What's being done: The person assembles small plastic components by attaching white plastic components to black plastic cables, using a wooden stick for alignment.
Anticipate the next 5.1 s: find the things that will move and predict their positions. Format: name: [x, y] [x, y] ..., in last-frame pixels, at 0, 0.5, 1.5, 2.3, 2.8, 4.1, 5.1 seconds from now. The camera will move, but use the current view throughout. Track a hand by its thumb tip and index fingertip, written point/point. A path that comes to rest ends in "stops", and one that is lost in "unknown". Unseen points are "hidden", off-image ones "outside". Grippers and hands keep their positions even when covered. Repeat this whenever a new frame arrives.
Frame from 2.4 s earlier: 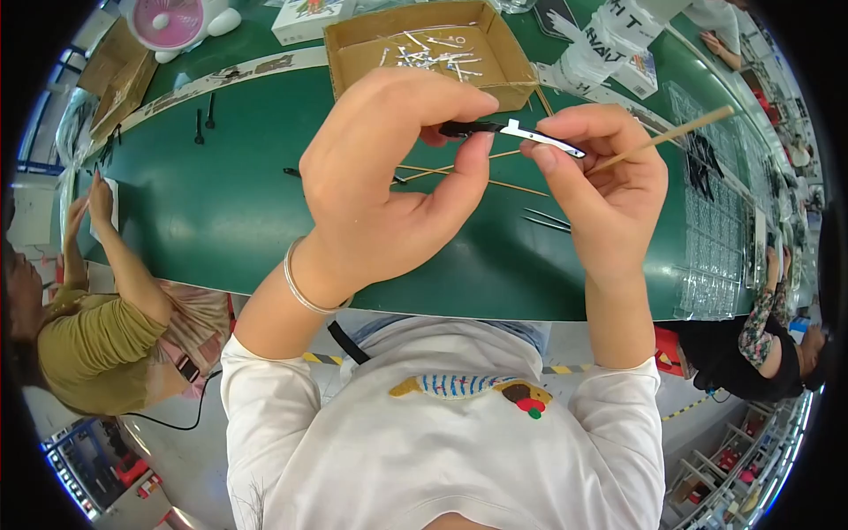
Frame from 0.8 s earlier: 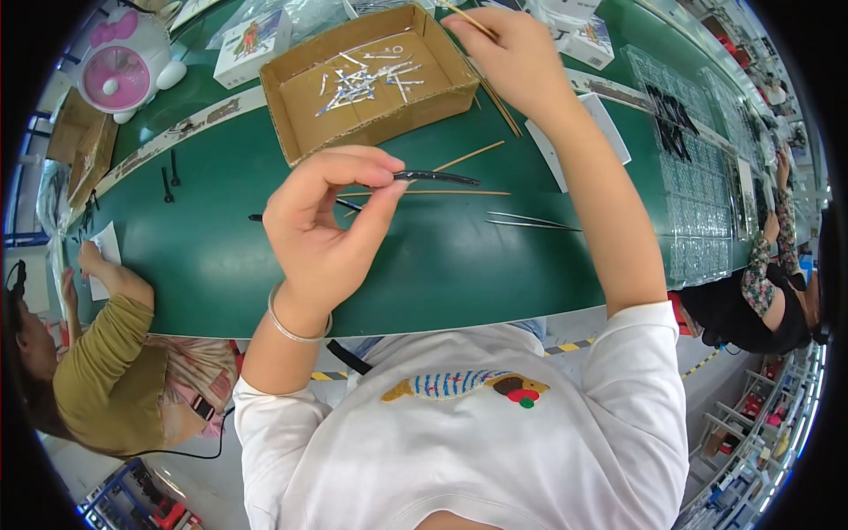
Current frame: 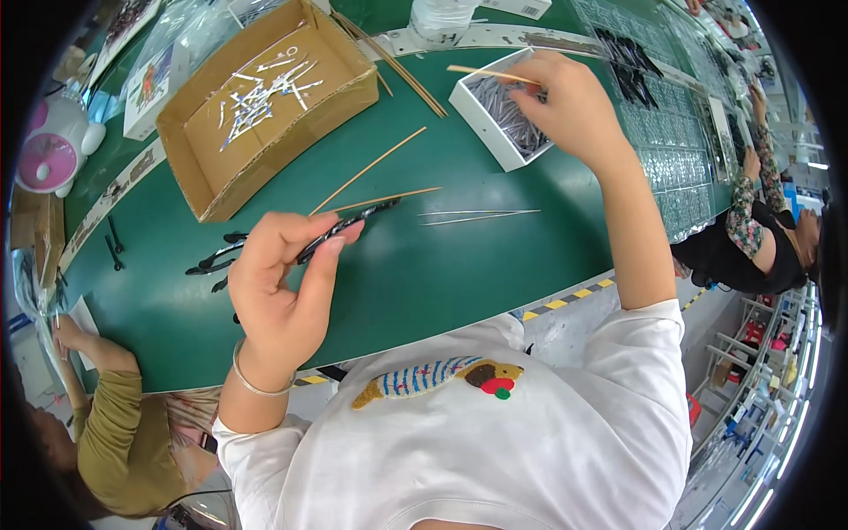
black plastic arm with round end: [347, 224] [364, 235] [330, 175] [339, 189] [340, 204] [336, 217] [351, 224]
wooden stick: [497, 76] [568, 29] hidden [440, 251] [434, 293] [524, 284] [437, 327]
thin grey-white plastic strip: hidden [524, 51] [346, 197] [362, 194] [355, 203] [423, 167] [361, 222]
left hand: [337, 241]/[332, 227] [346, 242]/[344, 227] [320, 201]/[324, 176] [328, 208]/[321, 190] [327, 216]/[319, 197] [324, 235]/[309, 220] [337, 236]/[331, 219]
right hand: [522, 92]/[512, 81] [536, 59]/[530, 51] [375, 196]/[340, 187] [393, 187]/[383, 180] [387, 200]/[370, 193] [450, 164]/[438, 158] [393, 214]/[373, 209]

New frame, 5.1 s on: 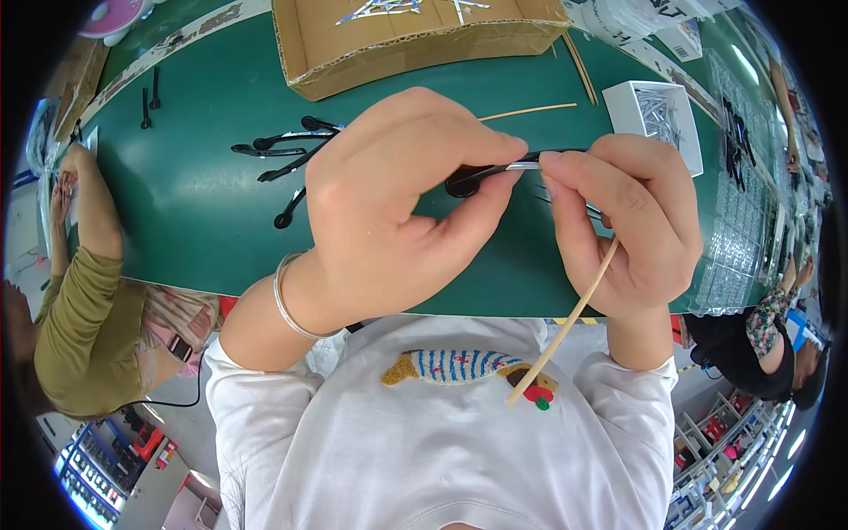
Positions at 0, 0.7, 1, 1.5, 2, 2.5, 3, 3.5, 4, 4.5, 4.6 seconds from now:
black plastic arm with round end: [517, 162] [510, 145] [518, 153] [538, 155] [538, 163] [544, 166] [528, 156] [507, 151] [521, 150] [515, 154] [512, 154]
wooden stick: [572, 318] [645, 202] [708, 226] [728, 158] [733, 163] [738, 176] [731, 199] [714, 216] [728, 179] [715, 155] [710, 154]
thin grey-white plastic strip: [527, 166] [532, 153] [541, 159] [553, 162] [556, 170] [562, 177] [550, 164] [536, 161] [545, 157] [538, 155] [536, 154]
left hand: [484, 169]/[504, 145] [477, 143]/[486, 135] [494, 150]/[502, 141] [495, 155]/[505, 140] unknown
right hand: [559, 173]/[563, 159] [565, 166]/[572, 126] [571, 177]/[575, 143] [597, 173]/[587, 144] [599, 183]/[594, 164] [602, 186]/[591, 165] [586, 169]/[583, 151] [578, 164]/[575, 147] [579, 167]/[575, 135] [573, 158]/[572, 133] [570, 156]/[570, 135]

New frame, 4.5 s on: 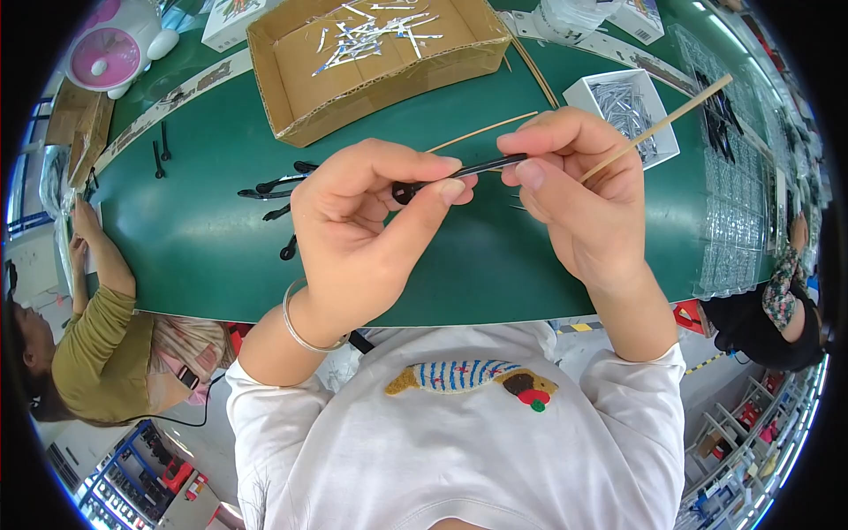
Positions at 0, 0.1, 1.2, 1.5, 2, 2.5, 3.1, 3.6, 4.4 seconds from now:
black plastic arm with round end: [461, 172] [460, 173] [471, 181] [469, 179] [474, 182] [482, 175] [452, 187] [448, 196] [471, 189]
wooden stick: [655, 129] [652, 129] [611, 131] [617, 130] [619, 135] [630, 132] [617, 136] [585, 163] [615, 222]
thin grey-white plastic strip: [482, 170] [481, 169] hidden hidden hidden hidden [460, 157] [456, 161] hidden
left hand: [448, 190]/[446, 170] [451, 190]/[450, 170] [459, 197]/[454, 192] unknown
right hand: [515, 166]/[509, 144] [514, 164]/[509, 145] [481, 183]/[472, 173] [481, 179]/[468, 169] [485, 185]/[476, 172] [491, 178]/[489, 172] [611, 95]/[522, 110] [537, 157]/[524, 134] [546, 202]/[540, 184]

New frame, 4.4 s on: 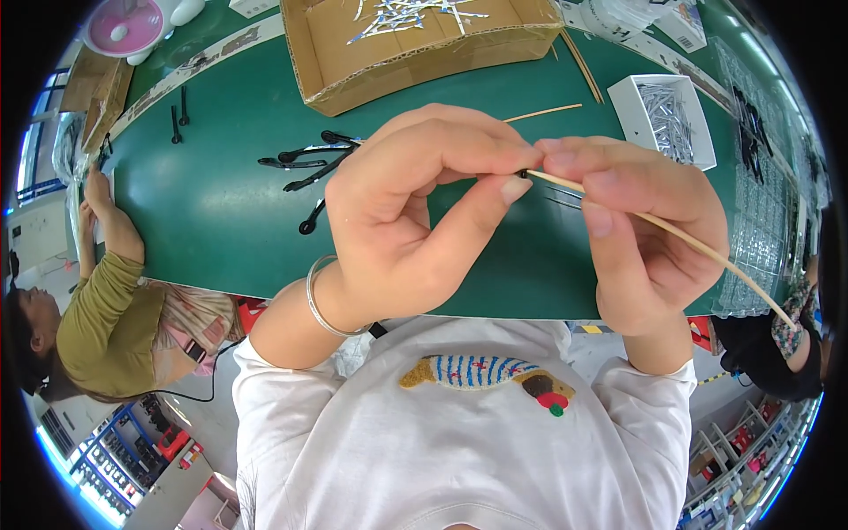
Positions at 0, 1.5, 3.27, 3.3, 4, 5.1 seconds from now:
black plastic arm with round end: [521, 174] [503, 160] [461, 129] [462, 129] [472, 131] [482, 148]
wooden stick: [669, 228] [681, 260] [690, 285] [692, 282] [694, 275] [684, 257]
left hand: [506, 183]/[514, 158] [490, 177]/[518, 163] [488, 161]/[516, 144] [488, 160]/[516, 144] [493, 157]/[507, 151] [497, 180]/[504, 183]
right hand: [599, 198]/[598, 177] [596, 211]/[589, 197] [574, 185]/[572, 180] [574, 185]/[572, 179] [569, 189]/[578, 192] [600, 237]/[618, 212]

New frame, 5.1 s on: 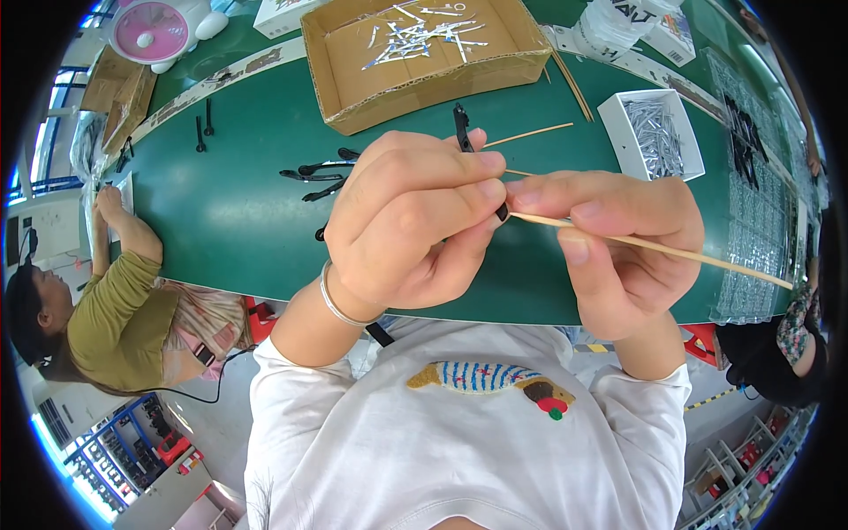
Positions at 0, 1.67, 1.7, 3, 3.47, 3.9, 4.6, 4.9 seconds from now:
black plastic arm with round end: [476, 162] [437, 161] [439, 165] [418, 176] [394, 193] [399, 205] [385, 188] [419, 175]
wooden stick: [649, 245] [543, 130] stops
metal tweezers: hidden [564, 213] [564, 213] [642, 249] [631, 267] [660, 255] [591, 198] [581, 154]
left hand: [490, 190]/[491, 189] [438, 176]/[433, 137] [441, 183]/[434, 144] [420, 185]/[406, 154] [417, 188]/[410, 170] [413, 195]/[401, 185] [408, 175]/[392, 169] [432, 171]/[420, 155]
right hand: [576, 233]/[587, 209] [509, 193]/[510, 157] [513, 192]/[517, 154] [534, 229]/[566, 200] [525, 233]/[544, 223] [590, 247]/[618, 233] [510, 205]/[511, 190] [520, 180]/[521, 163]

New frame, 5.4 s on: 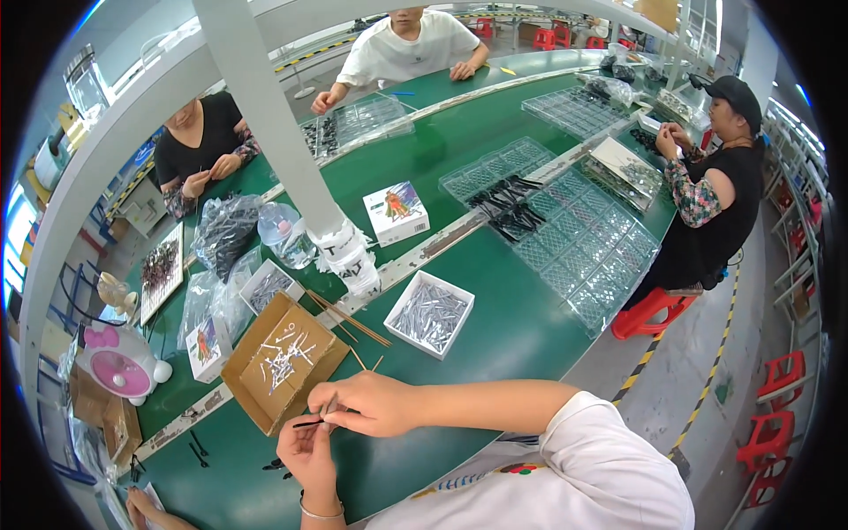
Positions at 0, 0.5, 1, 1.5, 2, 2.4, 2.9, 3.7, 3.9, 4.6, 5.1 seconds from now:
black plastic arm with round end: [313, 423] [328, 409] [437, 217] [410, 143] [411, 156] [407, 153] [398, 150] hidden hidden hidden hidden
metal tweezers: [330, 404] [375, 328] [474, 213] [469, 240] [467, 263] [465, 262] [463, 263] [476, 242] [488, 226] [473, 220] [474, 225]
left hand: [323, 422]/[315, 418] [322, 400]/[325, 400] [428, 207]/[426, 197] [418, 134]/[419, 135] [417, 139]/[415, 145] [404, 140]/[404, 143] [399, 137]/[396, 141] [404, 117]/[409, 120] [462, 135]/[465, 138] [371, 471]/[371, 469] [368, 422]/[365, 416]
right hand: [333, 415]/[326, 407] [367, 334]/[358, 332] [458, 220]/[453, 222] [453, 242]/[453, 250] [455, 272]/[455, 276] [454, 273]/[455, 276] [453, 273]/[451, 276] [465, 242]/[464, 245] [477, 231]/[467, 241] [467, 228]/[457, 239] [467, 233]/[458, 245]

